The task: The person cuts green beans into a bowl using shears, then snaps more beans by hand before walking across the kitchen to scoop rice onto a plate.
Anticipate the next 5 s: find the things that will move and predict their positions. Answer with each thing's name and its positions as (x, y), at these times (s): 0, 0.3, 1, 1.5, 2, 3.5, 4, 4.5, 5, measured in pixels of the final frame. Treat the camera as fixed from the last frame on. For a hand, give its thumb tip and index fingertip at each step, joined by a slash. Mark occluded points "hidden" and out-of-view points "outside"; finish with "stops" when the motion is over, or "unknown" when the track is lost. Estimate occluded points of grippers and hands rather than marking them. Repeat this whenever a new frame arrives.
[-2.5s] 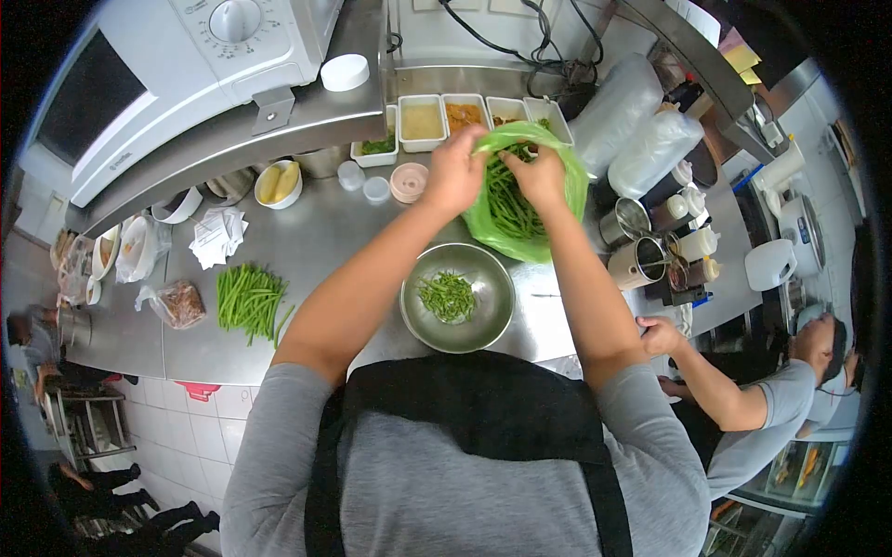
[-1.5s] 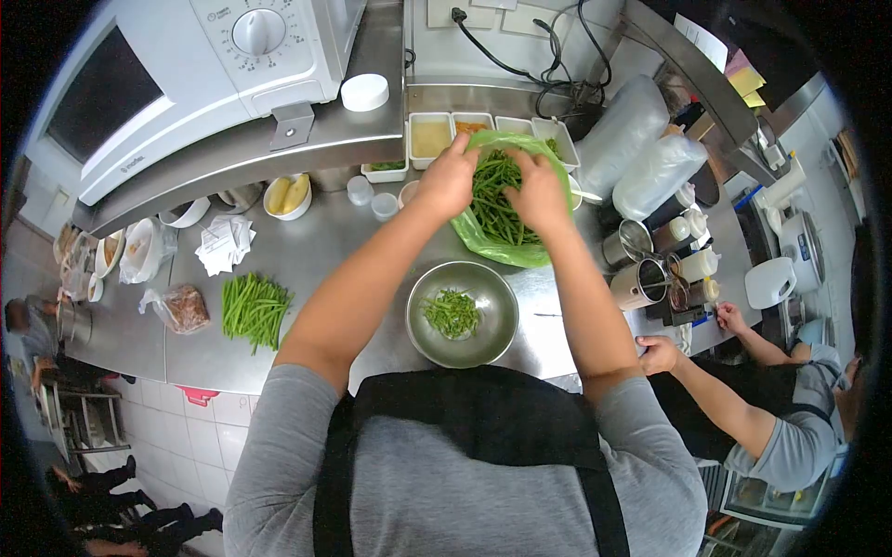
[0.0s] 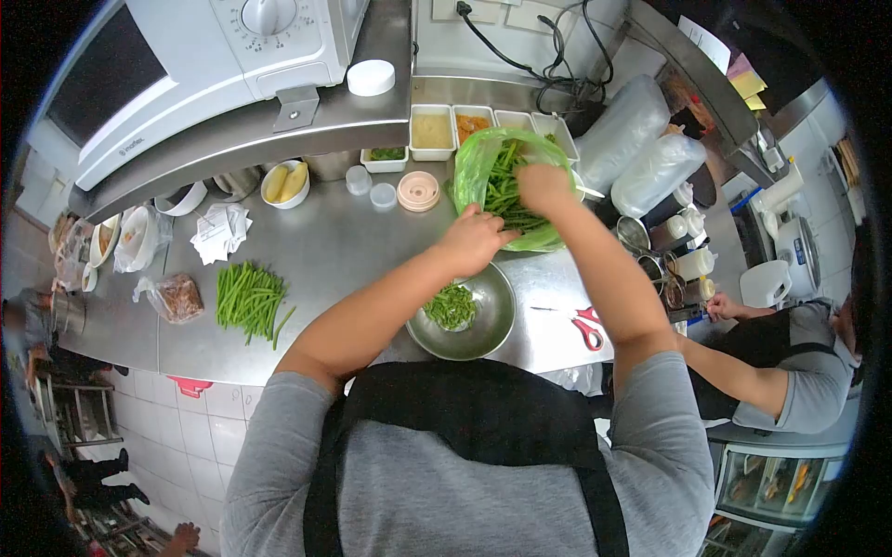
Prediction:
green plastic bag of green beans: (513, 188) (528, 190) (540, 192) (540, 202) (535, 202) (525, 200) stops
bunch of green beans: hidden hidden hidden (548, 171) (558, 157) (549, 152) (533, 145) (524, 130) (489, 220)
left hand: (487, 243)/(514, 232) (496, 236)/(517, 223) (514, 232)/(523, 215) (522, 182)/(524, 133) (549, 141)/(546, 123) (559, 186)/(550, 149) (553, 149)/(550, 137) (557, 116)/(546, 104) (516, 199)/(518, 198)
right hand: (527, 187)/(527, 181) (564, 170)/(548, 154) (543, 206)/(540, 179) (564, 196)/(569, 170) (556, 181)/(558, 159) (545, 121)/(568, 89) (536, 167)/(566, 123) (524, 190)/(545, 157) (567, 180)/(540, 160)

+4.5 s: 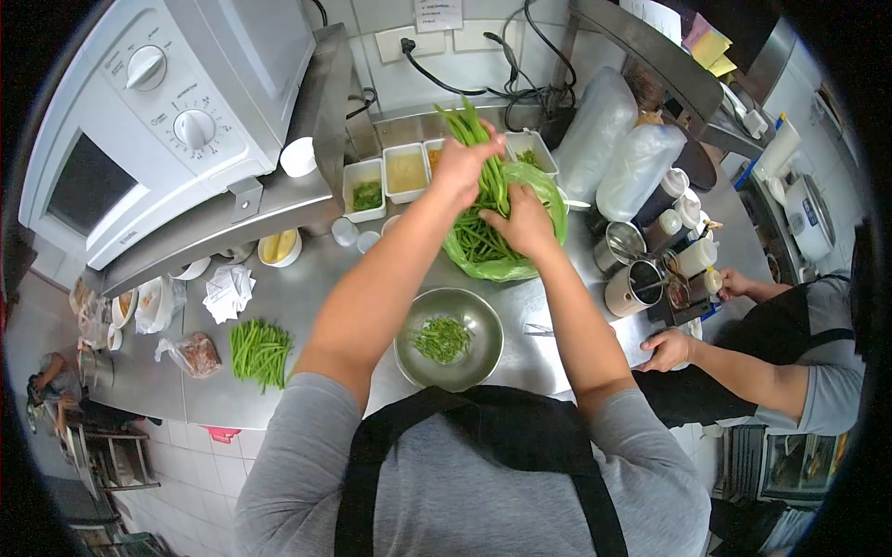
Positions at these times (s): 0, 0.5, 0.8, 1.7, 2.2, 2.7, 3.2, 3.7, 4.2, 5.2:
bunch of green beans: (479, 160) (439, 266) (435, 398) (398, 384) (395, 385) (379, 374) (373, 368) (377, 377) (228, 344) (377, 356)
left hand: (505, 140)/(492, 129) (460, 242)/(466, 239) (438, 378)/(465, 367) (397, 368)/(403, 347) (403, 370)/(402, 352) (402, 363)/(387, 348) (396, 362)/(389, 351) (400, 379)/(395, 367) (248, 338)/(244, 333) (387, 333)/(382, 329)
right hand: (495, 219)/(512, 180) (519, 207)/(493, 191) (436, 309)/(388, 333) (520, 405)/(515, 392) (436, 374)/(433, 360) (443, 376)/(447, 368) (448, 370)/(447, 362) (434, 347)/(433, 345) (450, 341)/(447, 328) (407, 380)/(411, 373)

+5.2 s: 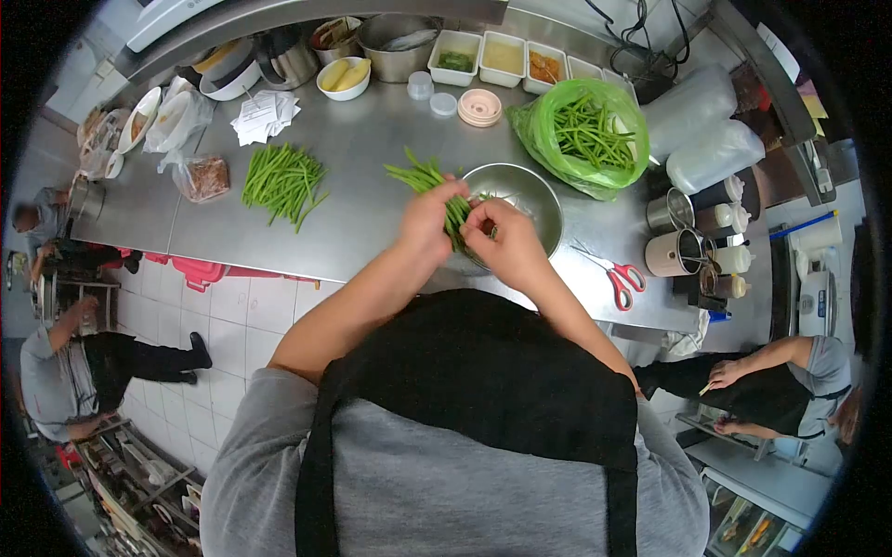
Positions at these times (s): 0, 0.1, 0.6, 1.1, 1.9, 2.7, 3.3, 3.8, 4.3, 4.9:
bunch of green beans: (439, 198) (433, 190) (432, 187) (476, 239) (457, 164) (551, 178) (544, 172) (524, 172) (510, 230) (492, 217)
left hand: (457, 179)/(450, 175) (442, 165)/(434, 163) (446, 176)/(456, 163) (474, 218)/(512, 226) (493, 187)/(469, 154) (556, 196)/(548, 147) (556, 201)/(545, 147) (552, 188)/(537, 152) (533, 244)/(530, 203) (524, 244)/(518, 206)
right hand: (468, 232)/(474, 226) (479, 226)/(480, 226) (513, 194)/(512, 177) (466, 164)/(436, 178) (497, 178)/(472, 164) (536, 173)/(507, 160) (540, 183)/(511, 160) (532, 182)/(511, 164) (522, 199)/(503, 179) (514, 217)/(501, 198)

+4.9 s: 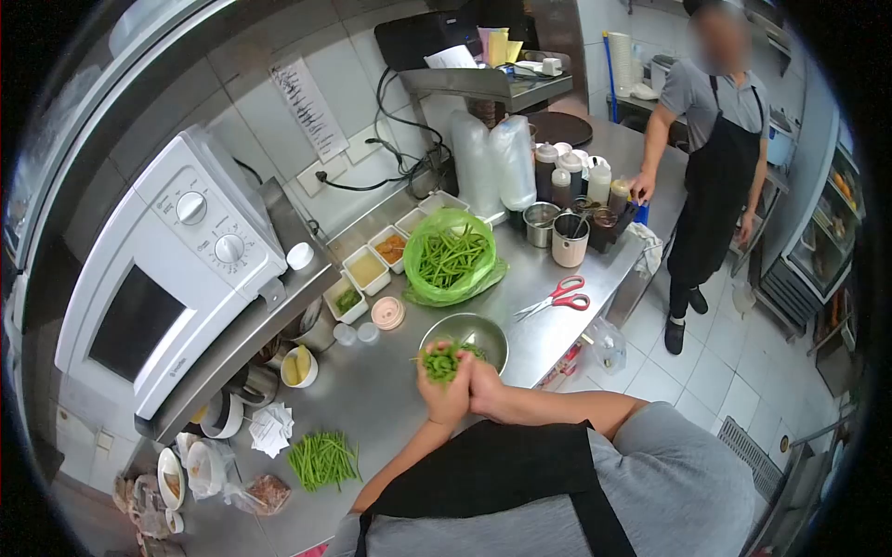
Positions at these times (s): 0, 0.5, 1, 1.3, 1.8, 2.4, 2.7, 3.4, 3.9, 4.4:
bunch of green beans: (442, 363) (447, 360) (453, 347) (437, 325) (422, 327) (433, 328) (434, 330) (417, 344) (412, 340) (460, 351)
left hand: (467, 357)/(444, 345) (477, 361)/(438, 342) (479, 351)/(441, 330) (456, 315)/(420, 305) (447, 307)/(428, 304) (452, 310)/(419, 307) (453, 316)/(430, 310) (432, 332)/(413, 332) (430, 343)/(414, 335) (447, 362)/(445, 343)
right hand: (454, 350)/(437, 350) (480, 346)/(455, 351) (466, 340)/(446, 342) (459, 321)/(439, 322) (453, 311)/(435, 321) (456, 316)/(435, 319) (458, 314)/(436, 320) (449, 345)/(451, 340) (467, 328)/(469, 324) (481, 336)/(485, 332)

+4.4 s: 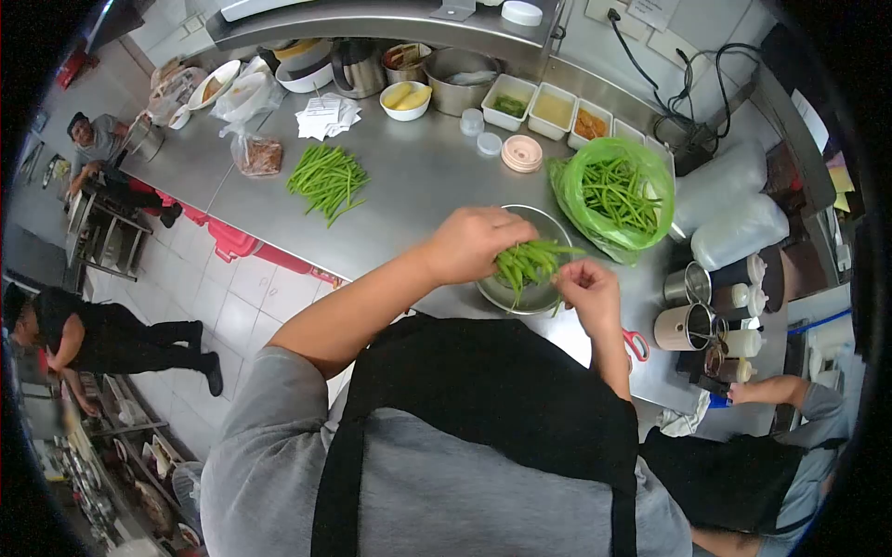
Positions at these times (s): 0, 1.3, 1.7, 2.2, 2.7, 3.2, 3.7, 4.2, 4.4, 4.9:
bunch of green beans: (528, 262) (540, 249) (537, 245) (497, 248) (505, 263) (485, 223) (470, 217) (471, 243) (464, 244) (453, 207)
left hand: (507, 252)/(529, 239) (539, 252)/(539, 233) (538, 257)/(538, 235) (511, 283)/(510, 258) (484, 280)/(498, 239) (492, 249)/(484, 225) (481, 244)/(475, 218) (482, 266)/(476, 251) (474, 269)/(471, 252) (482, 222)/(478, 207)
right hand: (554, 276)/(560, 279) (529, 282)/(534, 288) (559, 280)/(569, 271) (543, 284)/(544, 275) (538, 277)/(543, 272) (548, 224)/(545, 225) (514, 258)/(518, 250) (514, 256)/(520, 249) (513, 254)/(516, 251) (539, 269)/(536, 252)

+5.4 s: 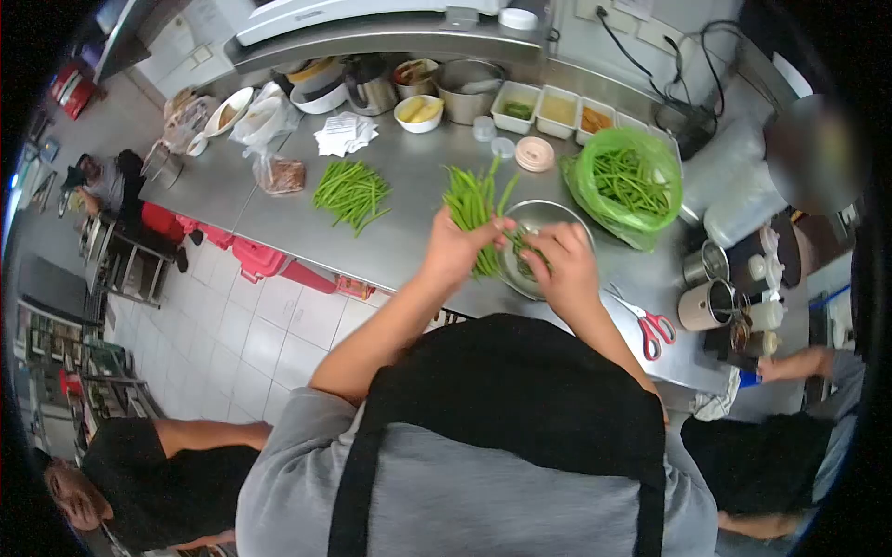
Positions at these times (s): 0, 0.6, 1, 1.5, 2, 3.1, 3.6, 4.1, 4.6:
bunch of green beans: (477, 212) (444, 224) (333, 161) (498, 160) (432, 73) (459, 393) (438, 458) (548, 377) (545, 229)
left hand: (502, 225)/(498, 215) (465, 234)/(455, 217) (343, 169)/(339, 161) (521, 173)/(508, 147) (497, 77)/(479, 56) (506, 404)/(498, 392) (465, 474)/(461, 455) (579, 395)/(578, 385) (570, 246)/(566, 231)
right hand: (529, 260)/(530, 237) (533, 238)/(538, 235) (540, 250)/(545, 239) (530, 177)/(509, 166) (624, 133)/(618, 117) unknown

